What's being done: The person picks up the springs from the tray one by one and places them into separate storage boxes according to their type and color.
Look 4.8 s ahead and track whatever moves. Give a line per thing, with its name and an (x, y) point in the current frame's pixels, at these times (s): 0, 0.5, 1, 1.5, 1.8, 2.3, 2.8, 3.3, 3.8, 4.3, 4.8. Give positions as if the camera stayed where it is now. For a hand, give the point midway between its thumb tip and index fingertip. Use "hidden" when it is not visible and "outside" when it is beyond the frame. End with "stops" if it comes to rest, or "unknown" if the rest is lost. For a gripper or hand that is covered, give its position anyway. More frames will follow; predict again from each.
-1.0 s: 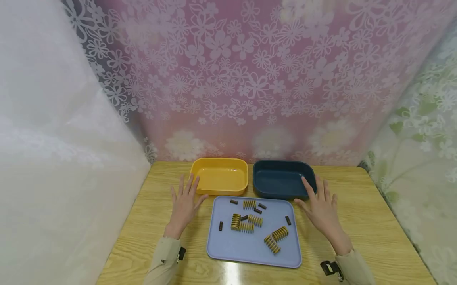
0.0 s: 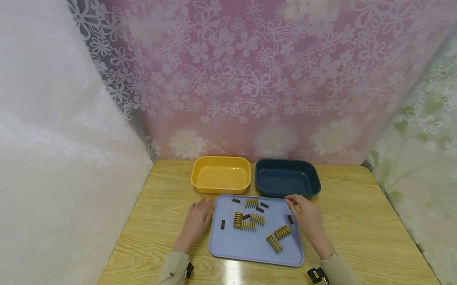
large yellow spring: (258, 219) (258, 219) (258, 219) (258, 219) (255, 217) (255, 216) (254, 215) (257, 209) (264, 199) (275, 183) (282, 175)
right hand: (291, 200) (269, 206) (261, 210) (258, 214) (257, 215) (256, 214) (256, 215) (257, 207) (264, 198) (275, 182) (282, 174)

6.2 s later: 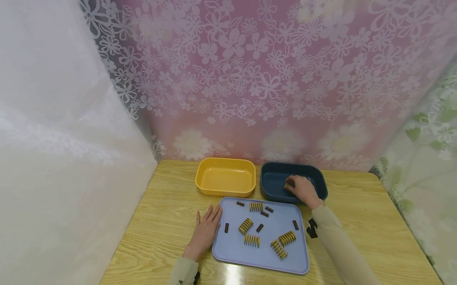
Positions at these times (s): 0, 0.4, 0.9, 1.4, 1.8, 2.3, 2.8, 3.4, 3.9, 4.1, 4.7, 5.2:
large yellow spring: (289, 186) (288, 196) stops
small brown spring: (269, 209) (269, 209) (269, 209) (269, 209) (269, 209) (269, 208) (270, 207) (270, 200) (264, 185) (259, 178) (236, 175) (233, 184)
right hand: (290, 184) (287, 181) (280, 187) (274, 199) (271, 208) (271, 209) (272, 209) (267, 201) (260, 184) (255, 178) (239, 173) (235, 183)

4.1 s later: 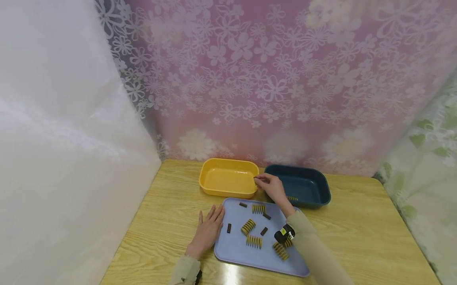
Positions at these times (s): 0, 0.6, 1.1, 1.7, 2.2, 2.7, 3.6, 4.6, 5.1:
small brown spring: (263, 180) (240, 176) (236, 185) (236, 186) (236, 186) (236, 186) hidden hidden hidden
right hand: (259, 179) (243, 174) (239, 184) (240, 177) (257, 187) (278, 195) (301, 218) (301, 225) (297, 216)

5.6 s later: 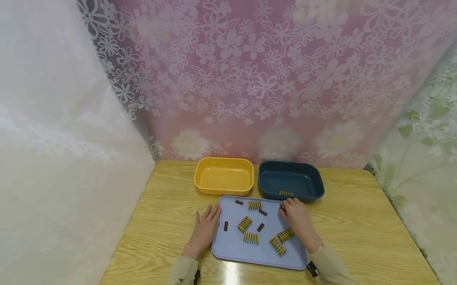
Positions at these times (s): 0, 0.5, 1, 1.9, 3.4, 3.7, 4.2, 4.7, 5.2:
small brown spring: (283, 207) (264, 193) (243, 177) (237, 182) hidden hidden hidden hidden hidden
right hand: (285, 206) (267, 193) (246, 178) (242, 183) (255, 185) (259, 192) (259, 202) (256, 205) (256, 206)

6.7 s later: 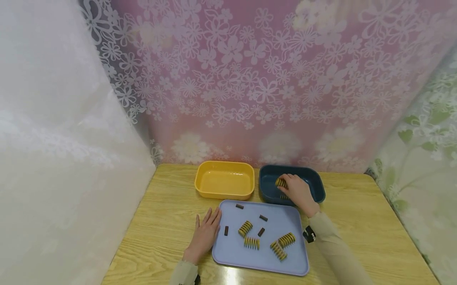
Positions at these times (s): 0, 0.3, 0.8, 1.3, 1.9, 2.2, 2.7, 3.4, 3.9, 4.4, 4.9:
large yellow spring: (281, 183) (288, 184) (289, 189) (291, 194) stops
small brown spring: (264, 218) (264, 218) (264, 218) (264, 218) (264, 218) (264, 218) (264, 218) (264, 218) (264, 217) (262, 211) (259, 203)
right hand: (283, 184) (290, 186) (291, 190) (292, 187) (290, 184) (286, 187) (272, 197) (264, 210) (266, 216) (265, 212) (263, 203)

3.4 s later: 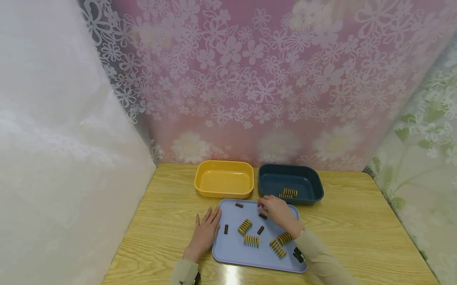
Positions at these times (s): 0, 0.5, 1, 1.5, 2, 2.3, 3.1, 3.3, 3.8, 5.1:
small brown spring: (263, 215) (263, 215) (261, 210) (258, 202) (251, 190) (243, 184) (236, 186) (237, 188) (237, 189) hidden
right hand: (263, 209) (265, 215) (264, 210) (262, 202) (254, 190) (246, 186) (240, 187) (242, 187) (240, 185) (241, 196)

